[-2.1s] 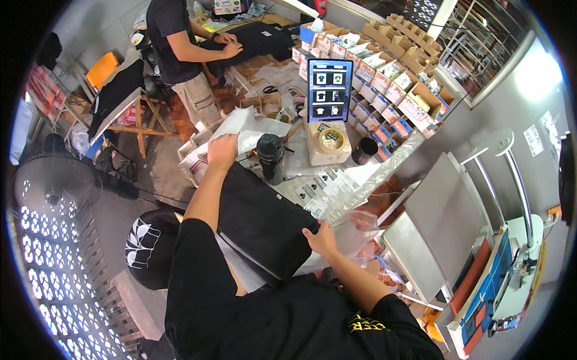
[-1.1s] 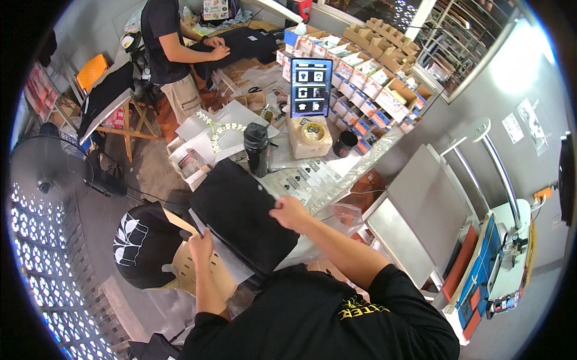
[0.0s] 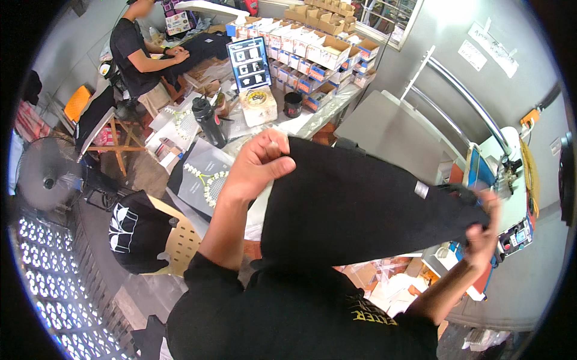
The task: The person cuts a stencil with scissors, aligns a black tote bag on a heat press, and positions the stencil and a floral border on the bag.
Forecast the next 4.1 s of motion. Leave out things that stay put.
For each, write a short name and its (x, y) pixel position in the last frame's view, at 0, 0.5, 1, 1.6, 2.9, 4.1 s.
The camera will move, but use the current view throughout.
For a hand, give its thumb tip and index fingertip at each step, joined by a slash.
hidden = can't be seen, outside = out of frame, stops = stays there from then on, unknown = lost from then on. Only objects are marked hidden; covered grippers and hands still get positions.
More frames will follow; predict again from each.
black tote bag: (356, 205) (373, 213) (348, 172) (387, 204) (511, 161) (411, 119)
left hand: (293, 167)/(293, 143) (327, 158)/(329, 151) (280, 134)/(288, 118) (313, 155)/(319, 140) (490, 71)/(505, 80) (337, 64)/(338, 67)
right hand: (470, 216)/(478, 201) (455, 239)/(460, 235) (442, 230)/(446, 224) (465, 270)/(467, 263) unknown

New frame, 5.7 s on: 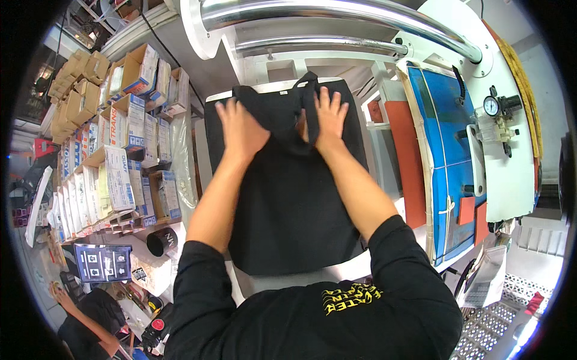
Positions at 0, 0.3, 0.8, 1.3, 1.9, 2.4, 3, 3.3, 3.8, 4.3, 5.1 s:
black tote bag: (288, 184) (289, 181) (285, 178) (288, 176) (300, 194) (301, 195) (292, 183) (290, 179) stops
left hand: (254, 124)/(243, 105) (277, 96)/(277, 92) (253, 108)/(248, 91) (263, 221)/(254, 192) (255, 258)/(252, 252) (263, 263)/(254, 256) (249, 223)/(231, 205) (217, 186)/(208, 182) (283, 157)/(280, 136) (282, 136)/(282, 123) (228, 163)/(212, 146)
right hand: (306, 114)/(321, 91) (286, 118)/(297, 94) (291, 101)/(306, 80) (330, 199)/(348, 171) (365, 235)/(366, 227) (368, 240)/(362, 232) (339, 205)/(362, 178) (345, 185)/(361, 166) (287, 171)/(289, 145) (308, 135)/(314, 113) (329, 140)/(354, 121)

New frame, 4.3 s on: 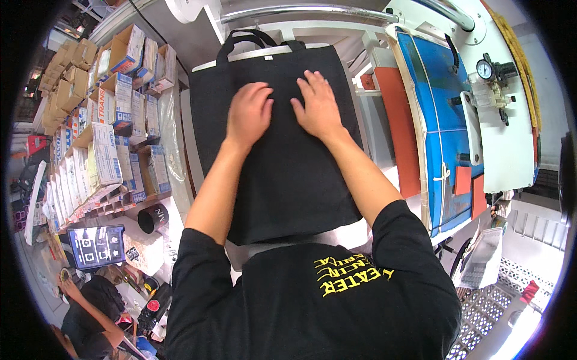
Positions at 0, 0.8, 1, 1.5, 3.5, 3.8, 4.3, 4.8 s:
translucent stencil sheet with floral racket design: hidden hidden hidden hidden hidden (145, 309) (145, 309) (133, 354)
left hand: (268, 101)/(268, 88) (215, 132)/(199, 116) (211, 191)/(204, 193) (213, 196)/(208, 201) (210, 315)/(206, 328) (208, 321)/(205, 333) (170, 307)/(164, 311) outside
right hand: (295, 100)/(301, 78) (318, 105)/(343, 87) (353, 163)/(354, 149) (357, 169)/(366, 160) (543, 110)/(546, 110) (537, 104)/(540, 102) (535, 103)/(536, 98) (545, 138)/(547, 123)

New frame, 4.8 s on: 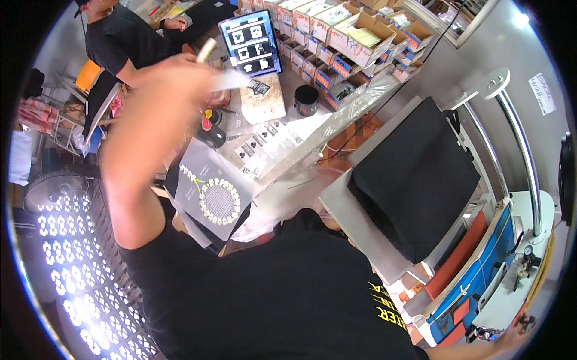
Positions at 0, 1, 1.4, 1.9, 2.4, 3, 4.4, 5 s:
translucent stencil sheet with floral racket design: (221, 81) (424, 161) (422, 173) (422, 173) (423, 174) (430, 179) (417, 152) (417, 154)
black-handled scissors: hidden (408, 246) (398, 230) (398, 228) (403, 224) (416, 212) (405, 227) (407, 215)
left hand: (191, 112)/(195, 108) (416, 187)/(424, 166) (403, 206)/(419, 193) (405, 203)/(416, 196) (410, 202)/(414, 202) (417, 204)/(422, 205) (401, 173)/(412, 160) (412, 192)/(418, 193)

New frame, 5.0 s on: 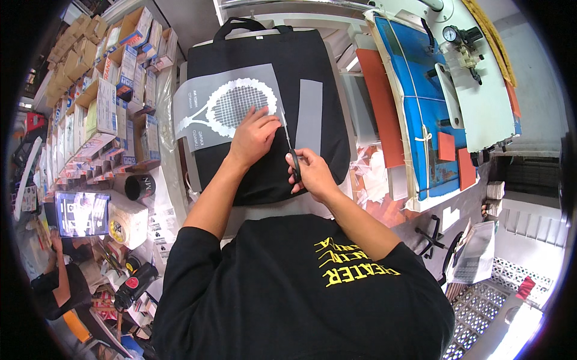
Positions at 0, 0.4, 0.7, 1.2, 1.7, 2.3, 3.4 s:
translucent stencil sheet with floral racket design: (231, 108) (231, 111) (231, 116) (227, 104) (233, 92) (234, 95) (241, 109)
black-handled scissors: (292, 153) (291, 145) (290, 140) (307, 153) (286, 155) (283, 158) (280, 127)
left hand: (273, 130)/(278, 124) (275, 132)/(279, 128) (275, 135)/(280, 130) (265, 133)/(239, 115) (261, 135)/(266, 126) (263, 133)/(267, 128) (263, 149)/(267, 146)
right hand: (286, 155)/(288, 156) (285, 150)/(286, 152) (284, 143)/(284, 144) (305, 158)/(306, 159) (281, 160)/(281, 162) (277, 163)/(280, 163) (275, 131)/(277, 132)

